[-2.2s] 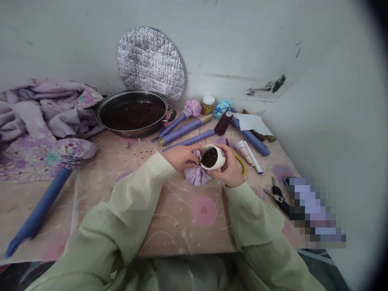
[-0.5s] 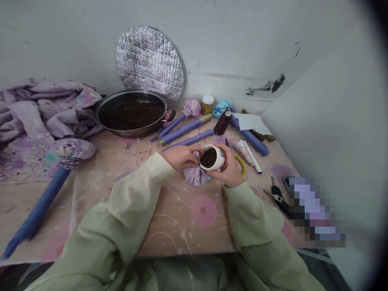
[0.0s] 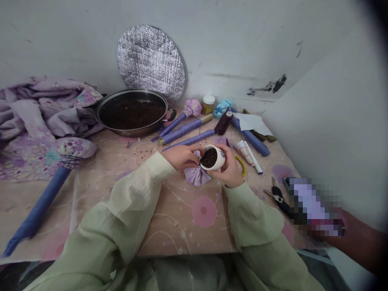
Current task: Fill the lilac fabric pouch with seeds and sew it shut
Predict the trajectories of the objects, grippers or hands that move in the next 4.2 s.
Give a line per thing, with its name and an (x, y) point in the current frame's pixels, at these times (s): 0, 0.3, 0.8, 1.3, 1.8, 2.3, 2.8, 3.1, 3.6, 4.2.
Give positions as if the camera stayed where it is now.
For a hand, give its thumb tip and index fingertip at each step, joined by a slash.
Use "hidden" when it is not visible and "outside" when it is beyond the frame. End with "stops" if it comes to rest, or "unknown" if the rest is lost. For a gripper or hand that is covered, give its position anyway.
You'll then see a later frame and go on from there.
small white cup of seeds: (213, 158) (213, 158) (213, 158) (214, 157) (213, 157) (214, 157) (214, 156) (220, 152) stops
gathered lilac fabric pouch: (197, 173) (197, 173) (197, 173) (197, 172) (197, 173) (198, 173) (198, 174) (200, 172) (200, 166) (190, 162)
left hand: (198, 167)/(198, 168) (198, 167)/(198, 169) (198, 167)/(198, 169) (198, 166)/(198, 168) (198, 166)/(198, 168) (197, 166)/(198, 168) (196, 167)/(198, 167) (198, 168)/(198, 167) (199, 158)/(198, 159) (188, 158)/(187, 158)
right hand: (206, 172)/(215, 148) (206, 172)/(215, 148) (206, 171)/(215, 148) (207, 171)/(217, 146) (206, 172)/(215, 147) (207, 170)/(217, 147) (208, 168)/(220, 147) (211, 161)/(227, 146) (210, 159)/(225, 147) (211, 161)/(220, 146)

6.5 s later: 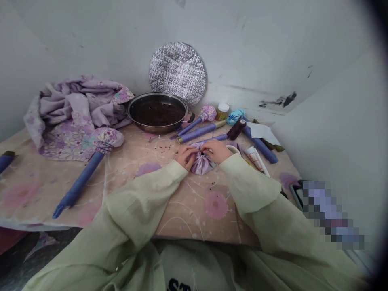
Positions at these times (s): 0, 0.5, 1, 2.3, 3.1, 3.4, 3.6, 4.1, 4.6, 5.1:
left hand: (194, 154)/(198, 152) (199, 156)/(198, 155) (201, 156)/(199, 157) (200, 158)/(201, 157) (203, 161)/(200, 156) stops
right hand: (203, 152)/(200, 153) (215, 154)/(212, 155) (232, 163)/(229, 163) (212, 190)/(209, 182) (214, 183)/(213, 186) (220, 174)/(219, 176) (214, 157)/(214, 159) (205, 152)/(201, 152) (207, 153)/(200, 153) (216, 177)/(214, 179)

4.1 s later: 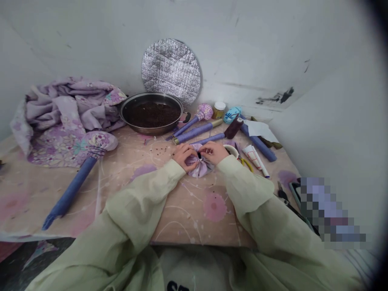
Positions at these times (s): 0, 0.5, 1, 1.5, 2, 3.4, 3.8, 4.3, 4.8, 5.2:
right hand: (202, 153)/(197, 152) (203, 154)/(197, 153) (213, 178)/(212, 180) (215, 190)/(212, 187) (215, 186)/(214, 187) (216, 183)/(215, 186) (218, 186)/(216, 188) (214, 191)/(212, 193) (208, 158)/(207, 159) (200, 156)/(198, 157)

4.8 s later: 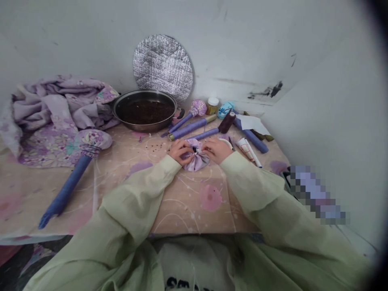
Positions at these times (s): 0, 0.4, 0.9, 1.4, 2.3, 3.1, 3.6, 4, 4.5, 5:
right hand: (203, 151)/(202, 153) (195, 150)/(193, 151) (212, 183)/(211, 184) (214, 191)/(214, 192) (198, 151)/(198, 152) (193, 170)/(192, 169) (193, 167)/(194, 168) (194, 168)/(195, 169) (201, 160)/(200, 163) (195, 149)/(194, 151)

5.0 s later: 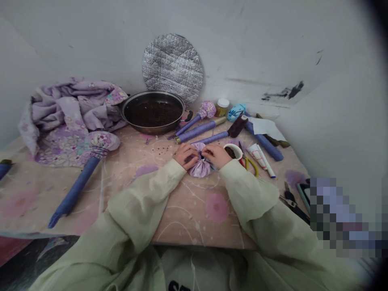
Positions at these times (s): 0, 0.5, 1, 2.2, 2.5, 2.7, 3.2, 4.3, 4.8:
left hand: (198, 158)/(197, 157) (198, 158)/(198, 157) (198, 158)/(198, 157) (197, 157)/(198, 157) (198, 157)/(198, 157) (198, 157)/(198, 157) (197, 157)/(197, 157) (199, 158)/(202, 155) (204, 150)/(201, 152)
right hand: (202, 154)/(202, 155) (203, 154)/(201, 157) (204, 157)/(203, 158) (207, 149)/(207, 151) (216, 138)/(214, 141) (223, 133)/(224, 135) (203, 155)/(203, 155) (226, 150)/(222, 148) (226, 156)/(221, 155)

